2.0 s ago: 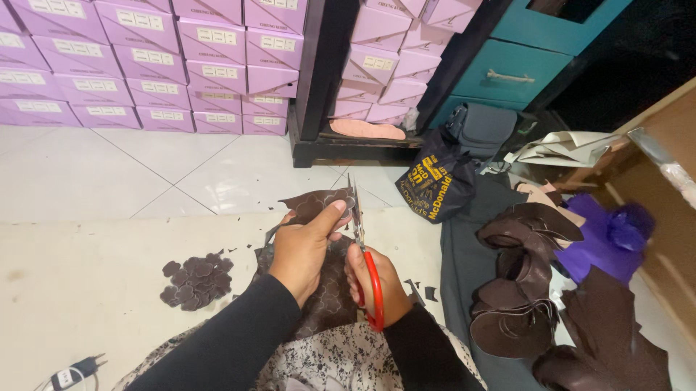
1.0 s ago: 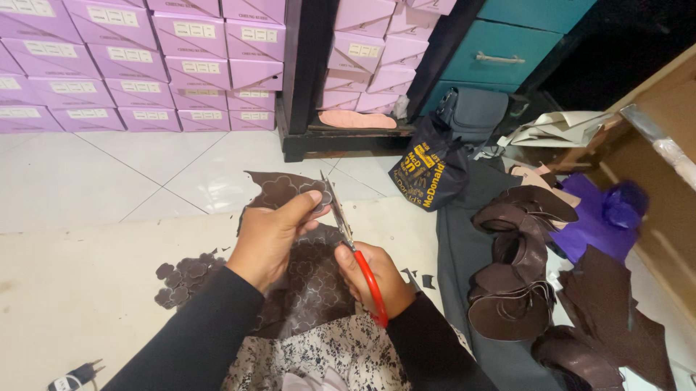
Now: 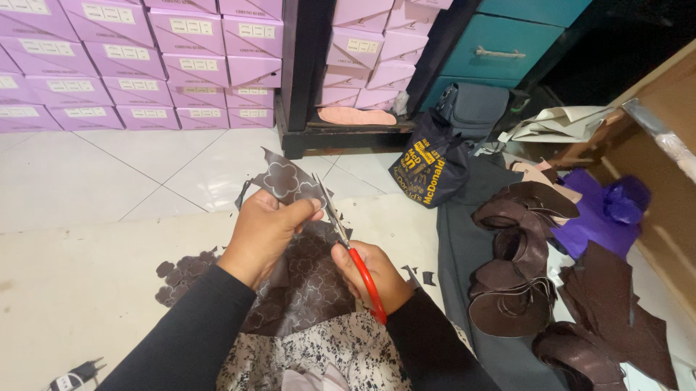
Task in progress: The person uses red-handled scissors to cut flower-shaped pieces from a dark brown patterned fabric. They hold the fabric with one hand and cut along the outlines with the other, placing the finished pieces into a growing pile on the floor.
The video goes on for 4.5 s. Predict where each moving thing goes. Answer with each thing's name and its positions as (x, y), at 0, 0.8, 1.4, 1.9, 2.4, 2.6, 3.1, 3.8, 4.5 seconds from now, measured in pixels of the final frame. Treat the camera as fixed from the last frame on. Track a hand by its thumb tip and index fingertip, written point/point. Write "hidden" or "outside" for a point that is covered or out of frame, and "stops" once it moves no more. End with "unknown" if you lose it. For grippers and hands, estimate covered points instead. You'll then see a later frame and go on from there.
small brown fabric strip with flower outlines: (289, 184) (292, 184) (292, 184) (299, 196) (307, 201) (303, 200) (294, 195) (287, 195) (285, 195)
left hand: (315, 202)/(312, 200) (313, 204)/(311, 195) (315, 204)/(312, 198) (325, 205)/(329, 215) (330, 203)/(335, 213) (327, 202)/(328, 213) (317, 200)/(317, 204) stops
right hand: (337, 247)/(345, 274) (334, 254)/(340, 275) (336, 255)/(339, 274) (344, 244)/(342, 266) (340, 242)/(337, 262) (339, 241)/(339, 264) (334, 246)/(338, 270) stops

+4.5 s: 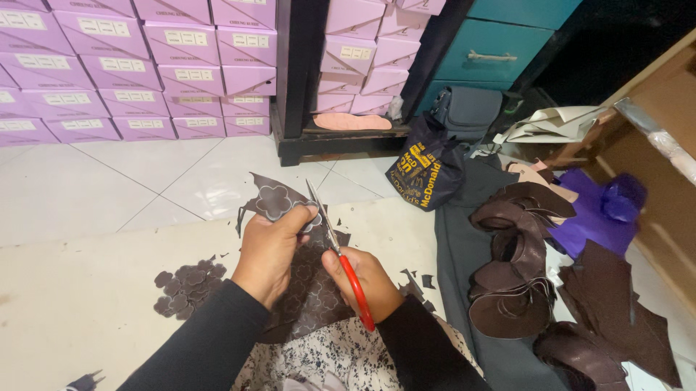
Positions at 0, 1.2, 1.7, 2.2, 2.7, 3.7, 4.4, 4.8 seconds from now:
small brown fabric strip with flower outlines: (282, 202) (317, 183) (327, 180) (324, 181) (315, 181) (323, 188) (314, 188) (311, 188)
left hand: (311, 208)/(312, 210) (318, 209)/(312, 201) (328, 207)/(320, 199) (322, 207)/(314, 200) (307, 211)/(302, 205) (311, 215)/(307, 212) (313, 213)/(313, 211) (320, 211)/(317, 214)
right hand: (327, 254)/(332, 279) (333, 258)/(338, 276) (344, 253)/(345, 275) (339, 254)/(346, 278) (329, 261)/(339, 282) (331, 261)/(333, 279) (336, 255)/(341, 280) (335, 252)/(339, 275)

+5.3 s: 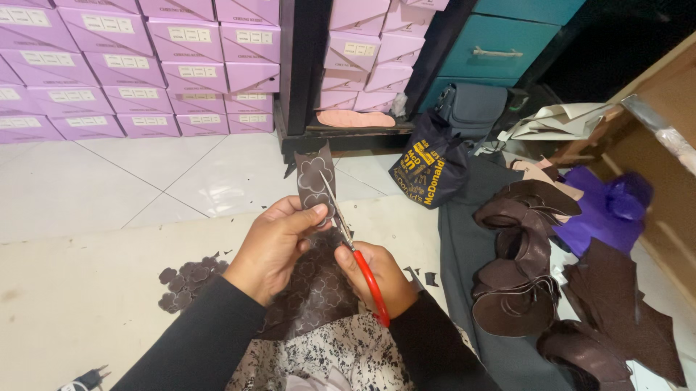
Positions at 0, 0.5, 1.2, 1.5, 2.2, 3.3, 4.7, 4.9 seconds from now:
small brown fabric strip with flower outlines: (315, 182) (320, 186) (318, 189) (324, 185) (338, 190) (342, 194) (336, 216) (339, 217)
left hand: (319, 209)/(320, 208) (315, 207)/(319, 213) (307, 208)/(309, 211) (315, 211)/(316, 206) (319, 205)/(325, 211) (322, 206)/(330, 205) (309, 214)/(318, 216) (308, 204)/(304, 197)

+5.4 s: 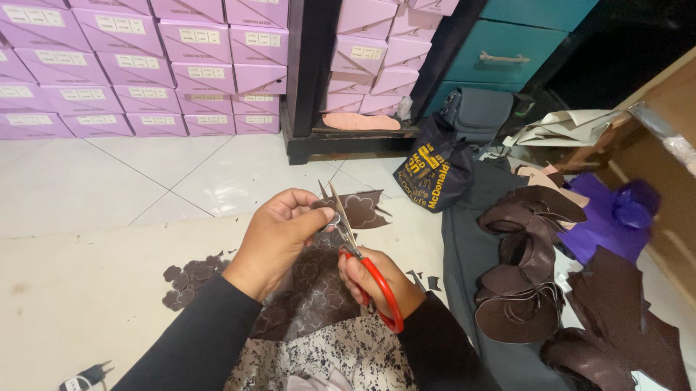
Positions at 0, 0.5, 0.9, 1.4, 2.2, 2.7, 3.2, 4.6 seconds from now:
small brown fabric strip with flower outlines: (356, 211) (356, 204) (356, 200) (353, 195) (347, 210) (344, 212) (348, 207) hidden
right hand: (350, 258)/(349, 280) (349, 258)/(347, 278) (356, 252)/(357, 279) (350, 249)/(354, 273) (343, 259)/(349, 278) (340, 259)/(348, 283) (339, 251)/(344, 274) (338, 251)/(343, 276)

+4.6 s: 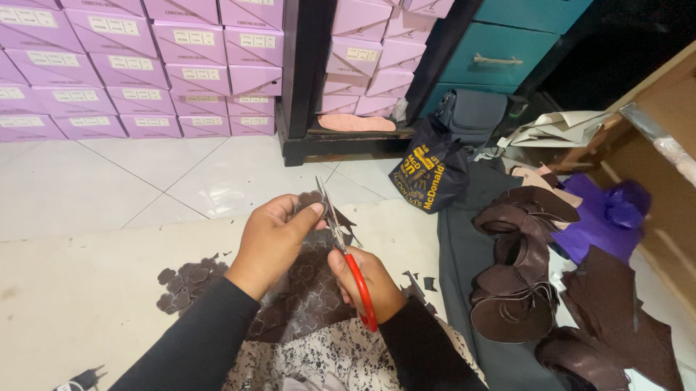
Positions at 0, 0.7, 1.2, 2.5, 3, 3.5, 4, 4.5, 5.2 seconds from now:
brown fabric flower cutout: (311, 203) (311, 203) (312, 204) (304, 210) (306, 207) (312, 212) (323, 212) stops
left hand: (318, 209)/(324, 210) (319, 209)/(325, 211) (319, 210)/(327, 210) (310, 218)/(313, 223) (312, 215)/(318, 218) (316, 214)/(318, 211) (324, 214)/(324, 212) stops

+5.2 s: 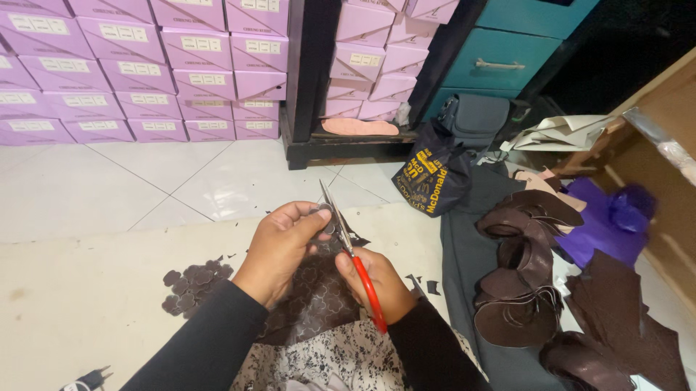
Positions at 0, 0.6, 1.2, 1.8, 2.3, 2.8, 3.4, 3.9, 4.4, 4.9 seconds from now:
red-handled scissors: (352, 255) (352, 254) (352, 256) (373, 234) (366, 243) (386, 238) (430, 226) (436, 235) (428, 230) (397, 229)
small brown fabric strip with flower outlines: hidden hidden hidden hidden hidden hidden (285, 295) (285, 295) (287, 306) (309, 275)
left hand: (326, 216)/(329, 218) (327, 218)/(331, 219) (325, 218)/(330, 220) (312, 214)/(318, 205) (226, 218)/(223, 223) (246, 235)/(243, 210) (306, 310)/(275, 302) (296, 295)/(273, 276) (299, 314)/(283, 303) (315, 271)/(309, 273)
right hand: (342, 256)/(342, 277) (342, 255)/(344, 278) (342, 258)/(341, 279) (367, 237)/(356, 260) (356, 251)/(362, 272) (372, 240)/(374, 264) (432, 225)/(405, 253) (437, 237)/(411, 268) (425, 236)/(407, 269) (383, 236)/(373, 265)

